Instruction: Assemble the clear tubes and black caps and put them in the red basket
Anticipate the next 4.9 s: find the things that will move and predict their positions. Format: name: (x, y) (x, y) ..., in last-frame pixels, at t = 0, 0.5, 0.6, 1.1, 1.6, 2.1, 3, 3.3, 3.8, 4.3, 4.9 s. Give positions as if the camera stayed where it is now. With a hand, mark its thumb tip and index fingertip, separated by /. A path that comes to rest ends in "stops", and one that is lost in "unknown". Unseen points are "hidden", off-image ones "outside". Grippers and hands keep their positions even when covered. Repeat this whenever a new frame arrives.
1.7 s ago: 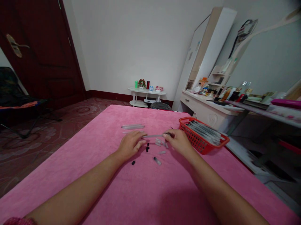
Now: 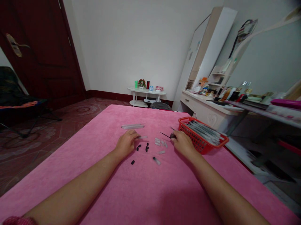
clear pen tube: (140, 137) (141, 139) (141, 139) (141, 141) (129, 127) (132, 131) (144, 143) stops
black ink refill: (166, 136) (158, 140) (157, 140) (153, 141) hidden hidden hidden hidden hidden hidden hidden
small black cap: (147, 147) (147, 147) (147, 147) (147, 147) (147, 147) (149, 146) (154, 144) (154, 145) hidden hidden hidden
left hand: (138, 138)/(141, 139) (140, 140)/(142, 140) (139, 140)/(142, 140) (141, 143)/(145, 143) (130, 130)/(132, 127) (134, 132)/(138, 130) (141, 143)/(145, 142) (140, 143)/(145, 143) (143, 144)/(146, 144) stops
right hand: (174, 139)/(172, 138) (166, 142)/(164, 142) (166, 142)/(164, 142) (162, 142)/(159, 142) (160, 140)/(157, 138) (151, 151)/(143, 150) (154, 144)/(154, 143) (155, 144)/(153, 143) (155, 145)/(153, 144) (155, 143)/(155, 145) (155, 142)/(155, 146)

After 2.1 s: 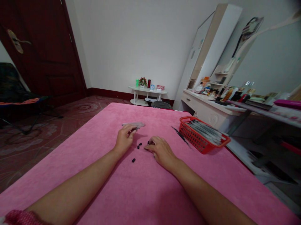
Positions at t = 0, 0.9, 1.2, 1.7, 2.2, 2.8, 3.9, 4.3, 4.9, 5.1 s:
clear pen tube: (133, 129) (145, 141) (145, 141) (146, 141) (147, 140) (147, 141) (147, 141) (139, 133) (137, 130) (138, 131)
small black cap: (150, 145) (155, 143) (155, 143) hidden hidden hidden hidden (147, 131) (126, 122) (125, 123)
left hand: (135, 131)/(139, 128) (142, 141)/(146, 141) (141, 142)/(146, 141) (144, 142)/(147, 142) (145, 143)/(148, 142) (145, 143)/(148, 143) (145, 143)/(149, 143) (140, 135)/(143, 133) (138, 129)/(136, 128) (137, 129)/(136, 128)
right hand: (152, 149)/(144, 148) (155, 143)/(155, 141) (156, 143)/(154, 142) (156, 143)/(154, 142) (156, 142)/(156, 143) (156, 141)/(156, 144) (156, 141)/(156, 145) (160, 144)/(159, 142) (160, 138)/(157, 133) (160, 137)/(160, 138)

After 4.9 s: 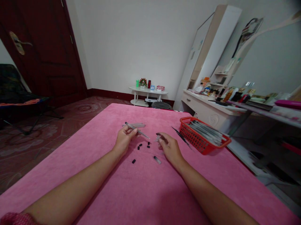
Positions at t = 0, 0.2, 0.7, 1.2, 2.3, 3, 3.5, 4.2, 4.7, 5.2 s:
clear pen tube: (137, 131) (138, 131) (139, 132) (143, 134) (158, 132) (152, 136) (199, 123) hidden hidden hidden
bunch of clear tubes: (136, 125) (136, 125) (136, 125) (136, 125) (136, 125) (136, 125) (136, 125) (137, 122) (138, 126) (138, 132)
bunch of black ink refills: (181, 136) (181, 136) (181, 136) (181, 136) (181, 136) (181, 136) (181, 136) (181, 136) (179, 132) (171, 140)
small black cap: (126, 123) (126, 124) (126, 126) (128, 129) (146, 128) hidden hidden hidden hidden hidden
left hand: (138, 130)/(137, 128) (138, 129)/(136, 128) (140, 130)/(137, 130) (143, 132)/(139, 133) (136, 126)/(137, 138) (144, 133)/(141, 140) (138, 132)/(139, 134) (140, 130)/(139, 122) (140, 131)/(141, 125) (139, 136)/(139, 129)
right hand: (160, 139)/(157, 134) (161, 137)/(160, 139) (160, 136)/(160, 137) (157, 139)/(156, 139) (166, 136)/(165, 137) (164, 138)/(162, 142) (198, 122)/(198, 120) (169, 141)/(166, 138) (178, 142)/(181, 135) (178, 141)/(180, 134)

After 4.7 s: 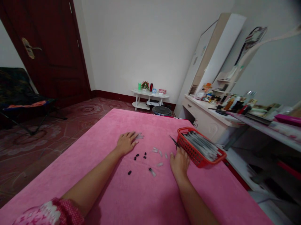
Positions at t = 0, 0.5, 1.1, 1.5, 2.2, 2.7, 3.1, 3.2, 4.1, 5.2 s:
bunch of clear tubes: (135, 136) (135, 143) (134, 143) (133, 143) (133, 144) (132, 144) (131, 142) stops
bunch of black ink refills: (176, 143) (167, 151) (164, 149) (166, 149) (166, 150) (163, 150) (158, 141) (158, 141) stops
left hand: (138, 141)/(139, 134) (136, 146)/(137, 139) (136, 144)/(136, 140) (135, 144)/(136, 140) (135, 144)/(136, 141) (136, 146)/(136, 141) (135, 144)/(135, 140) (135, 144)/(136, 140) (133, 140)/(135, 140) (135, 143)/(137, 142)
right hand: (174, 153)/(177, 147) (174, 152)/(177, 145) (168, 144)/(169, 140) (173, 147)/(171, 146) (177, 151)/(178, 153) (172, 160)/(167, 150) (165, 147)/(160, 140) (166, 146)/(162, 141) (163, 147)/(162, 146) (163, 146)/(161, 146)

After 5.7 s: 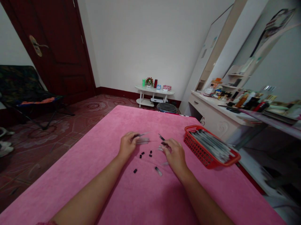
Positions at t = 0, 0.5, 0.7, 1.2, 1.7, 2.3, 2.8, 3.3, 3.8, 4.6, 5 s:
clear pen tube: (137, 136) (139, 138) (142, 142) (149, 145) stops
small black cap: (151, 152) (151, 152) (156, 146) (159, 148) hidden hidden hidden hidden hidden hidden (157, 150)
left hand: (139, 137)/(141, 136) (140, 138)/(142, 137) (144, 141)/(147, 140) (147, 145)/(150, 142) (147, 146)/(151, 143) (147, 146)/(150, 143) (148, 147)/(151, 145) (148, 148)/(150, 147) (148, 148)/(151, 146) (149, 149)/(150, 149) (147, 147)/(150, 146)
right hand: (163, 147)/(161, 144) (153, 152)/(151, 152) (157, 148)/(156, 148) (159, 147)/(162, 148) (160, 146)/(160, 148) (159, 147)/(160, 146) (159, 148)/(158, 147) (160, 147)/(159, 154) (158, 148)/(159, 152) (159, 148)/(159, 153) (161, 145)/(162, 154)

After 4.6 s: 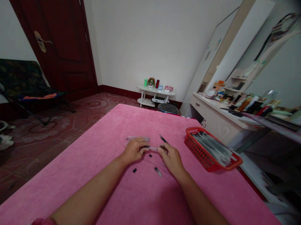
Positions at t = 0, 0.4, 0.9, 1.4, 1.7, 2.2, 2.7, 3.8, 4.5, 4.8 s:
clear pen tube: (150, 149) (149, 147) (138, 134) (146, 139) (146, 140) (148, 142) (148, 143) (149, 143) (212, 139) hidden
small black cap: hidden (158, 151) (129, 125) (133, 130) (133, 131) (134, 133) (135, 134) (135, 133) hidden hidden
clear pen cap: (166, 165) (166, 165) (164, 161) (158, 149) (159, 150) (160, 149) (160, 151) (160, 151) hidden hidden
left hand: (149, 149)/(150, 149) (147, 146)/(151, 146) (141, 133)/(137, 132) (145, 136)/(141, 136) (146, 137)/(141, 136) (148, 139)/(142, 137) (150, 142)/(144, 139) (151, 143)/(146, 140) (140, 140)/(141, 138) (142, 144)/(144, 143)
right hand: (160, 148)/(160, 154) (162, 145)/(162, 154) (166, 162)/(165, 161) (160, 151)/(159, 151) (160, 150)/(158, 150) (162, 149)/(160, 148) (160, 151)/(159, 155) (158, 152)/(158, 157) (217, 140)/(217, 139) (185, 142)/(183, 141)

